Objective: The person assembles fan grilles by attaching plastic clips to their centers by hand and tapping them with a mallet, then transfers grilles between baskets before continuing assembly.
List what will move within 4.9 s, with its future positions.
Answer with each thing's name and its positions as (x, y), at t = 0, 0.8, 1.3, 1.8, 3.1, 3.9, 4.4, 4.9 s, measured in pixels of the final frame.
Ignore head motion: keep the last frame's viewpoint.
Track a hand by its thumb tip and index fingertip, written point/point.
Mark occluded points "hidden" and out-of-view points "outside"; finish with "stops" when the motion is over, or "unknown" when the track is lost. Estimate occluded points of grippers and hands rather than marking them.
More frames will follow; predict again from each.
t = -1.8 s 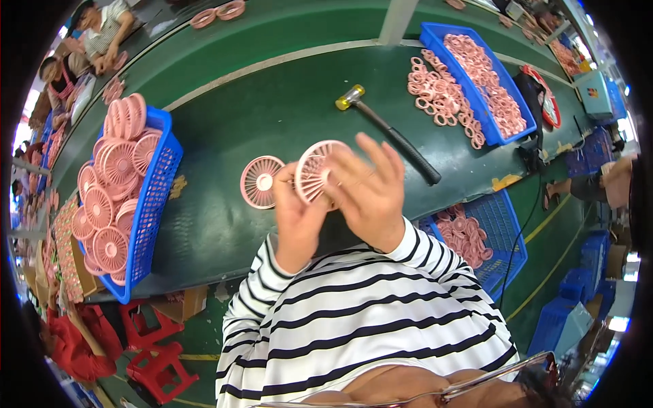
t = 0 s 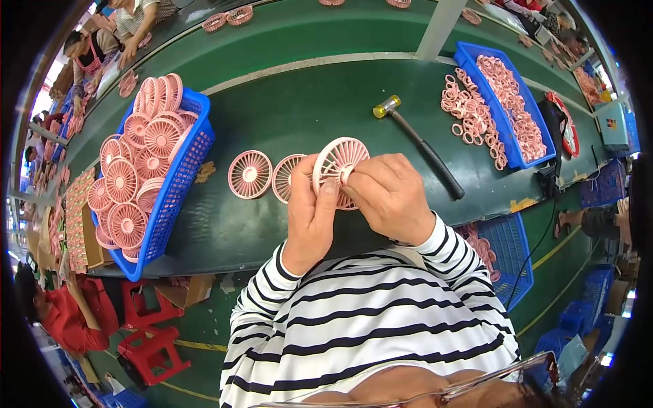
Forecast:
pink fan grille: (341, 171) (401, 186) (405, 167) stops
pink fan grille: hidden hidden hidden (189, 128) (214, 185) (217, 193) stops
pink fan grille: hidden hidden hidden hidden hidden (159, 134) (376, 181) (361, 179)
small pink plastic clip: (347, 174) (383, 171) (405, 169) stops
small pink plastic clip: hidden hidden hidden (432, 144) hidden (420, 152) (382, 188) (367, 187)
left hand: (330, 181)/(327, 158) (400, 209)/(419, 188) (170, 128)/(153, 108) (196, 139)/(186, 142) (228, 190)/(216, 169) (152, 134)/(145, 132) (363, 199)/(373, 179) (355, 199)/(349, 175)
right hand: (355, 192)/(355, 183) (450, 129)/(456, 127) (455, 128)/(460, 130) (429, 156)/(435, 150) (460, 147)/(467, 144) (415, 166)/(421, 158) (374, 200)/(383, 193) (368, 199)/(373, 193)

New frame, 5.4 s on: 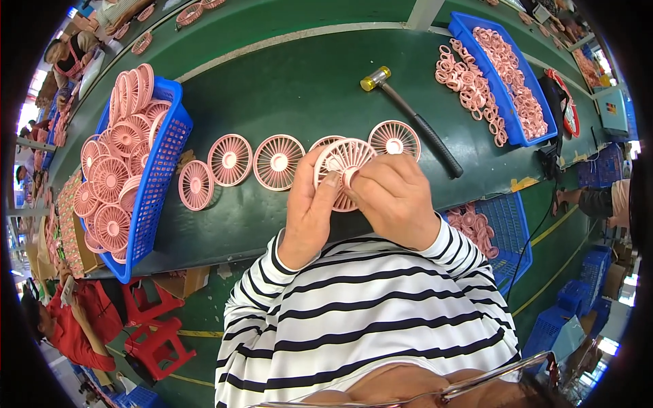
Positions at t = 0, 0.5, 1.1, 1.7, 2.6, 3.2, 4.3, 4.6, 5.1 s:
pink fan grille: (345, 173) (364, 224) (435, 200) (413, 184) (416, 187) (416, 183) (413, 175) (413, 175) (412, 192)
small pink plastic clip: (350, 177) hidden hidden (419, 182) (421, 191) (423, 187) (419, 180) (418, 179) hidden
left hand: (333, 174)/(335, 147) (362, 226)/(368, 187) (432, 212)/(435, 183) (409, 176)/(412, 163) (414, 183)/(411, 162) (405, 186)/(403, 160) (400, 189)/(393, 172) (404, 188)/(400, 152) (407, 206)/(412, 166)
right hand: (360, 195)/(361, 185) (368, 238)/(370, 223) (440, 156)/(436, 136) (413, 193)/(422, 177) (430, 191)/(444, 175) (417, 199)/(431, 198) (415, 189)/(424, 186) (413, 188)/(421, 185) (414, 203)/(423, 185)

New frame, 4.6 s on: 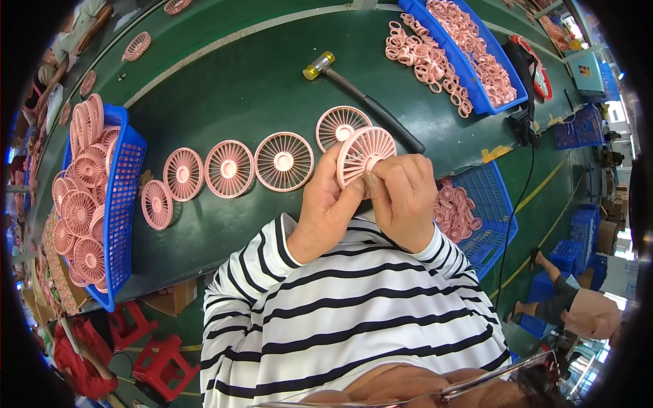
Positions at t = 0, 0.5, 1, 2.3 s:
pink fan grille: (366, 161) (368, 180) (394, 183) (402, 135)
yellow-headed mallet: (364, 98) (364, 98) (364, 98) (427, 173)
left hand: (359, 177)/(350, 139) (363, 196)/(365, 152) (382, 205)/(400, 176) (400, 168)/(398, 98)
right hand: (368, 175)/(376, 171) (372, 191)/(378, 171) (399, 135)/(400, 106) (445, 205)/(445, 185)

